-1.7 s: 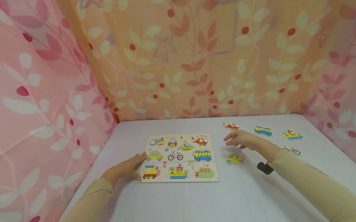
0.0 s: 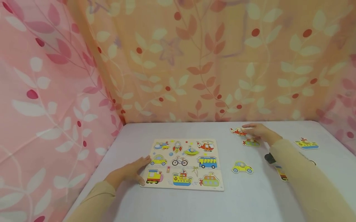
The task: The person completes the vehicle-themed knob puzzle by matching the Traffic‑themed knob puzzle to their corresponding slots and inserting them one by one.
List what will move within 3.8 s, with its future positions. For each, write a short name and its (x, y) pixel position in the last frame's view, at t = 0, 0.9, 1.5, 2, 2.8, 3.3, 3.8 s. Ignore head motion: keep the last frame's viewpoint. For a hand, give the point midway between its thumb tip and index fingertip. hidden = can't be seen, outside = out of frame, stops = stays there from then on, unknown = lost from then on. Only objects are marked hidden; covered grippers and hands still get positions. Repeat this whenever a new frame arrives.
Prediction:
red helicopter puzzle piece: (239, 132) (238, 131) (239, 131) (238, 131) (227, 136) (216, 141) (206, 146)
right hand: (243, 130) (240, 131) (240, 131) (239, 131) (228, 134) (217, 140) (207, 144)

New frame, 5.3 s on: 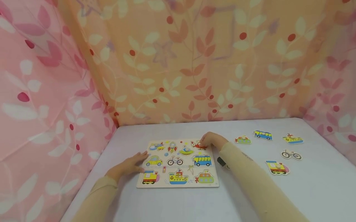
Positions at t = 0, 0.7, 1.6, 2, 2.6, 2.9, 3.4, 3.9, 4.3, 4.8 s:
yellow car puzzle piece: (235, 164) (235, 164) (235, 164) (234, 164) (235, 164) (233, 159) (217, 155) (200, 155) (189, 155) (177, 157)
right hand: (200, 146) (222, 135) (235, 163) (234, 163) (235, 163) (232, 159) (215, 154) (200, 154) (190, 156) (176, 157)

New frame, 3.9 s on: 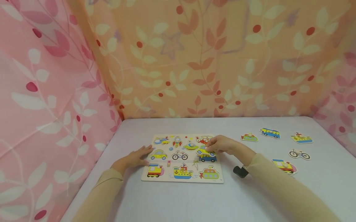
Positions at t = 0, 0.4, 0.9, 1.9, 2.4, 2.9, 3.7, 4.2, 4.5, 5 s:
yellow car puzzle piece: (205, 152) (194, 151) (181, 152) (165, 155) (160, 156) stops
right hand: (205, 150) (195, 152) (181, 152) (164, 155) (159, 155) (157, 155) (177, 148) (206, 147) (224, 146) (257, 145)

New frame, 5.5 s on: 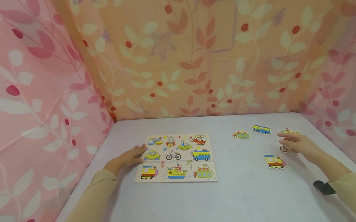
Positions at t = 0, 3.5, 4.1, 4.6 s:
bicycle puzzle piece: (289, 149) (290, 145) (279, 145) (268, 145)
right hand: (277, 139) (288, 144) (276, 144) (265, 145)

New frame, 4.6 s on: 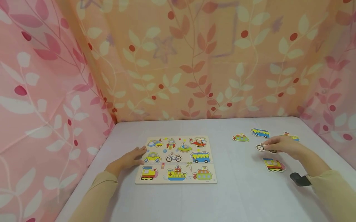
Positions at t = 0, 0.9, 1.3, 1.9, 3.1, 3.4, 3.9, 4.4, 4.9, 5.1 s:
bicycle puzzle piece: (266, 148) (249, 148) (240, 148) (228, 148) (209, 152) (205, 153) (196, 155) (188, 153) (180, 153) (178, 155)
right hand: (264, 148) (245, 148) (237, 148) (224, 149) (205, 152) (202, 153) (193, 155) (185, 152) (177, 152) (174, 155)

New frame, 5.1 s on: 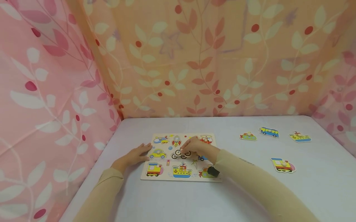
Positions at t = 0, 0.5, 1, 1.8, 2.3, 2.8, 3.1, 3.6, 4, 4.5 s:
right hand: (180, 152) (177, 155) (182, 156) (180, 157) (184, 153) (204, 146) (216, 142) (237, 138) (251, 134) (264, 130)

